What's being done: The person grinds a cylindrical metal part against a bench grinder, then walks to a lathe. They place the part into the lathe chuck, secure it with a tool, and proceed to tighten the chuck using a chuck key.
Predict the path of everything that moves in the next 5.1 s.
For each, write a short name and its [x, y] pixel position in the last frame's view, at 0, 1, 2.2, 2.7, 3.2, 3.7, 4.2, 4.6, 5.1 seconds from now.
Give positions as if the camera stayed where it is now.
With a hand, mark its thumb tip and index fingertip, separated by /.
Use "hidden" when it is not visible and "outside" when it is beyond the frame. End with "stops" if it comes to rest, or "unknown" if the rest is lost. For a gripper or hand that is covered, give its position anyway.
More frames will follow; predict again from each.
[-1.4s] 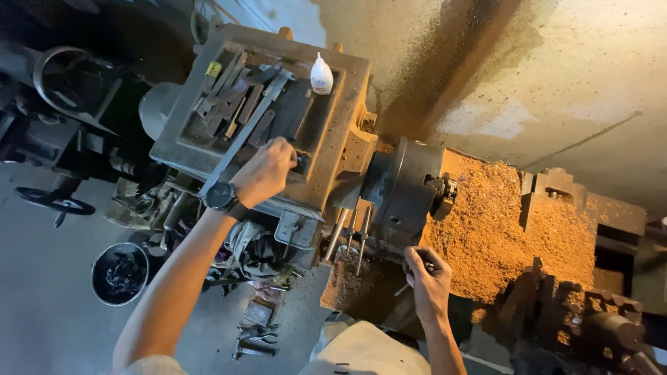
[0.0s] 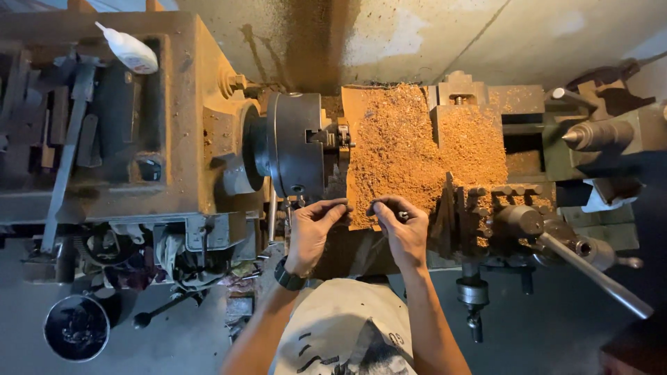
thin metal hand tool: [388, 215] [372, 216] [362, 215] [378, 139] [347, 135] [354, 119] [357, 115] [358, 131] [354, 131]
left hand: [340, 207]/[346, 201] [348, 212]/[354, 209] [341, 213]/[344, 202] [338, 145]/[341, 135] [341, 145]/[344, 134] [337, 152]/[339, 138] [338, 145]/[343, 136] [341, 144]/[345, 137] [342, 141]/[341, 141]
right hand: [378, 205]/[375, 202] [360, 211]/[358, 208] [350, 212]/[352, 207] [417, 111]/[403, 141] [360, 122]/[358, 138] [368, 60]/[371, 93] [367, 52]/[374, 82] [375, 94]/[372, 129] [375, 82]/[380, 114]

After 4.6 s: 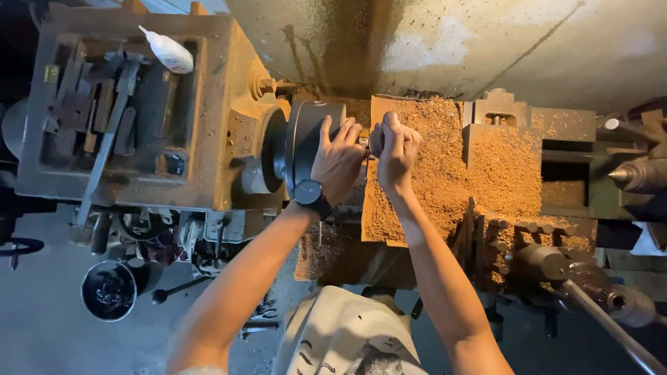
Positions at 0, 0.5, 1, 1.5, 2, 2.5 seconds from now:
thin metal hand tool: [373, 149] [370, 148] [404, 151] [380, 161] [365, 153] [411, 148]
right hand: [394, 114]/[388, 148] [397, 101]/[398, 134] [445, 121]/[431, 154] [423, 141]/[408, 166] [380, 128]/[374, 160] [472, 122]/[449, 154]

